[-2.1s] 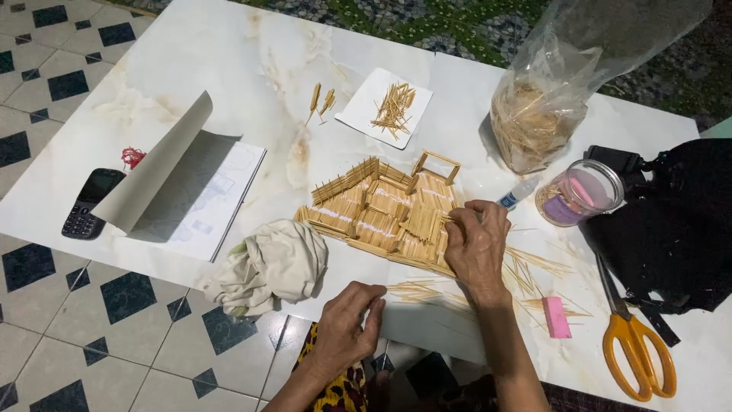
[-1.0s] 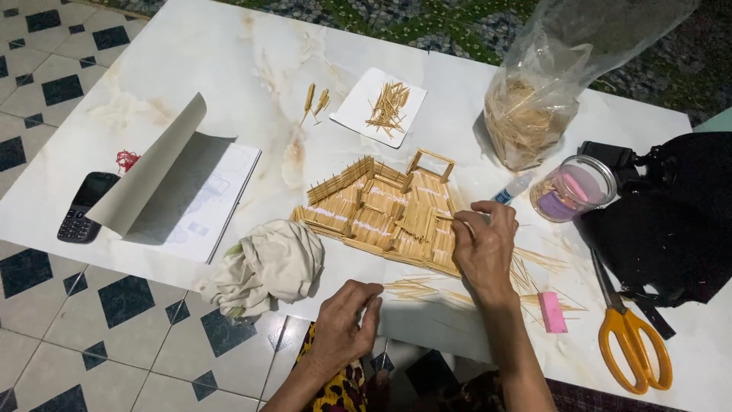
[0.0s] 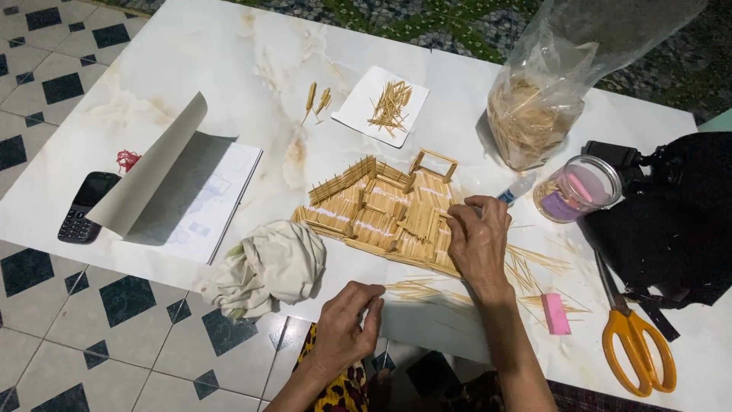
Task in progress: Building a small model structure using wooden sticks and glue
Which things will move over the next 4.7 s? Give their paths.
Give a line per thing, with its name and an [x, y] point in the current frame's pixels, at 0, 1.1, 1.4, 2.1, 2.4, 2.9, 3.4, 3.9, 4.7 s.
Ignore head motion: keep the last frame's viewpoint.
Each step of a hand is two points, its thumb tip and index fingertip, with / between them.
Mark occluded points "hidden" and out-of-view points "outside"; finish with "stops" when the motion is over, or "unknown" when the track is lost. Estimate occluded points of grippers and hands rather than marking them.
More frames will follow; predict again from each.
small glue bottle with blue label: [517, 189] [517, 189] [517, 189] [521, 206] [518, 240] [512, 242] [507, 239] stops
right hand: [449, 219]/[450, 210] [481, 245]/[469, 222] [510, 226]/[527, 209] [517, 223]/[524, 202] [529, 253]/[530, 232] [533, 257]/[529, 236] [528, 254]/[525, 232] stops

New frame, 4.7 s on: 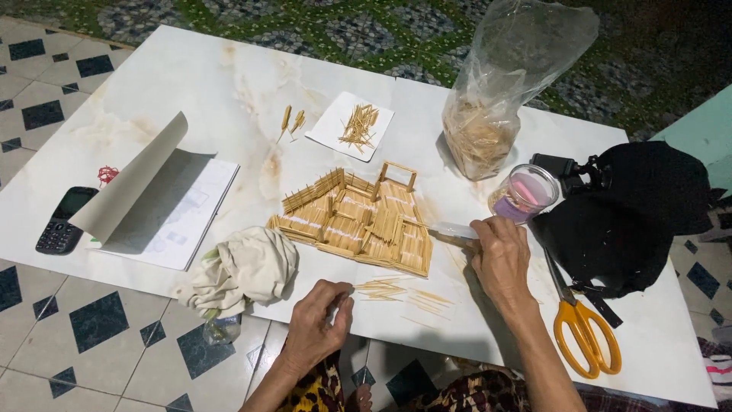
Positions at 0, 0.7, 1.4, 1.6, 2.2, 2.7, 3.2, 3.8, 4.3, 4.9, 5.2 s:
small glue bottle with blue label: [459, 230] [457, 230] [456, 229] [456, 228] [455, 229] [454, 227] [456, 228] [461, 230] [438, 222] [428, 219] [428, 219]
right hand: [483, 244]/[474, 226] [484, 243]/[474, 225] [483, 241]/[474, 222] [482, 241]/[474, 221] [477, 236]/[471, 222] [475, 241]/[470, 222] [477, 244]/[472, 224] [482, 245]/[478, 228] [454, 235]/[452, 219] [455, 229]/[445, 212] [454, 230]/[443, 211]

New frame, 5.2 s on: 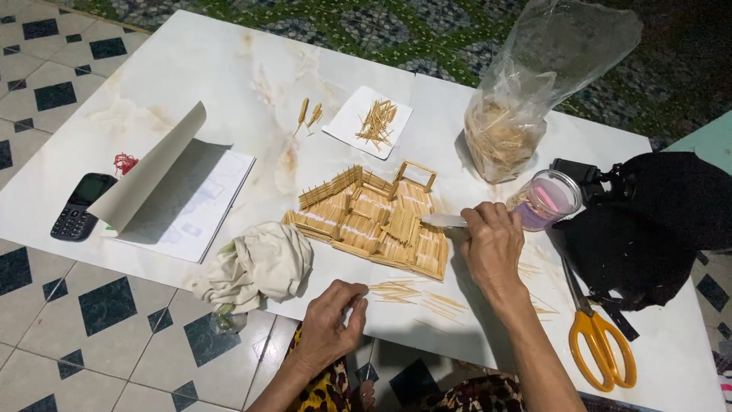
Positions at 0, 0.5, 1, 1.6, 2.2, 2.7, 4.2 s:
small glue bottle with blue label: [448, 221] [448, 220] [449, 222] [454, 227] [527, 237] [537, 231] [531, 236]
right hand: [474, 233]/[465, 213] [473, 233]/[465, 213] [469, 230]/[464, 214] [467, 236]/[468, 221] [515, 248]/[511, 231] [519, 246]/[526, 244] [466, 309]/[463, 309]

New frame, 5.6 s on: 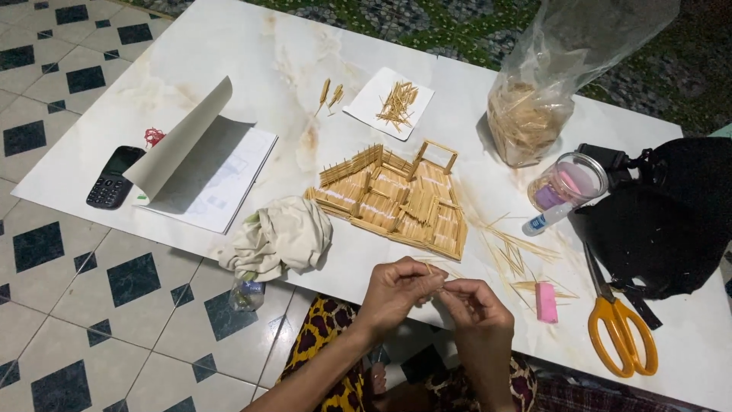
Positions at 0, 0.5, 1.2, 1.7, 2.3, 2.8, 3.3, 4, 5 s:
thin wooden stick: [436, 278] [440, 270] [439, 268] [436, 268] [448, 202] [444, 201] [444, 201] [427, 271] [462, 215]
left hand: [439, 280]/[441, 284] [436, 278]/[442, 266] [439, 280]/[441, 284] [442, 279]/[442, 277] [411, 282]/[415, 275] [411, 280]/[415, 274] [411, 281]/[415, 273] [432, 280]/[429, 273] [411, 279]/[414, 264]
right hand: [442, 298]/[445, 291] [447, 283]/[447, 278] [447, 271]/[444, 274] [440, 273]/[440, 277] [455, 205]/[455, 206] [451, 203]/[450, 202] [450, 203]/[450, 201] [432, 291]/[433, 281] [472, 223]/[468, 217]

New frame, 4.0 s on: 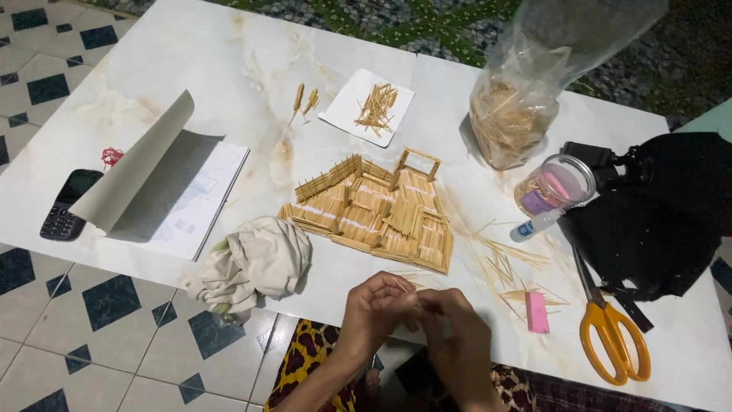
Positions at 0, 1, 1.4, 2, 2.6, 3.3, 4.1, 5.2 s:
thin wooden stick: [412, 293] [446, 228] [446, 224] [442, 220] [440, 220] [440, 218] [412, 311] [433, 217]
left hand: [417, 302]/[413, 294] [395, 301]/[398, 284] [394, 303]/[397, 284] [394, 303]/[397, 284] [394, 304]/[397, 285] [393, 303]/[396, 284] [407, 308]/[411, 302] [386, 306]/[389, 282]
right hand: [417, 315]/[418, 304] [457, 236]/[453, 229] [458, 232]/[454, 226] [454, 231]/[450, 224] [452, 230]/[448, 225] [452, 231]/[449, 225] [420, 321]/[419, 316] [441, 224]/[439, 217]

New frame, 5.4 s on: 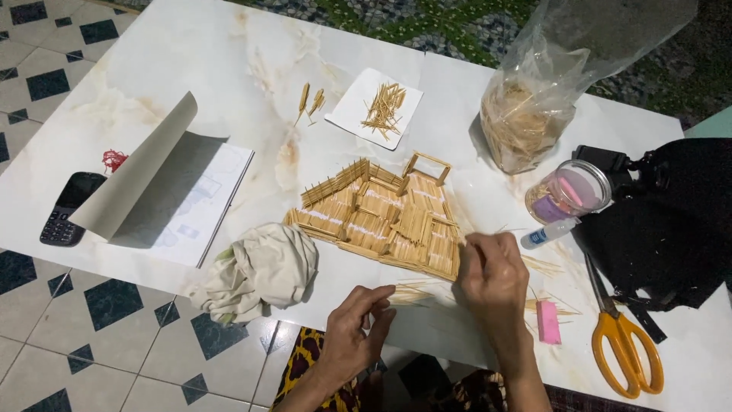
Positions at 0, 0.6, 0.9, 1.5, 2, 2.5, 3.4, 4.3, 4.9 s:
thin wooden stick: [462, 240] [446, 255] [445, 257] [458, 228] [442, 217] [442, 216] [451, 221] [446, 220] [445, 219]
right hand: [465, 250]/[465, 241] [457, 264]/[453, 259] [456, 258]/[453, 257] [466, 237]/[463, 237] [451, 225]/[447, 224] [449, 224]/[446, 221] [459, 245]/[447, 233] [454, 244]/[442, 230] [454, 241]/[443, 228]

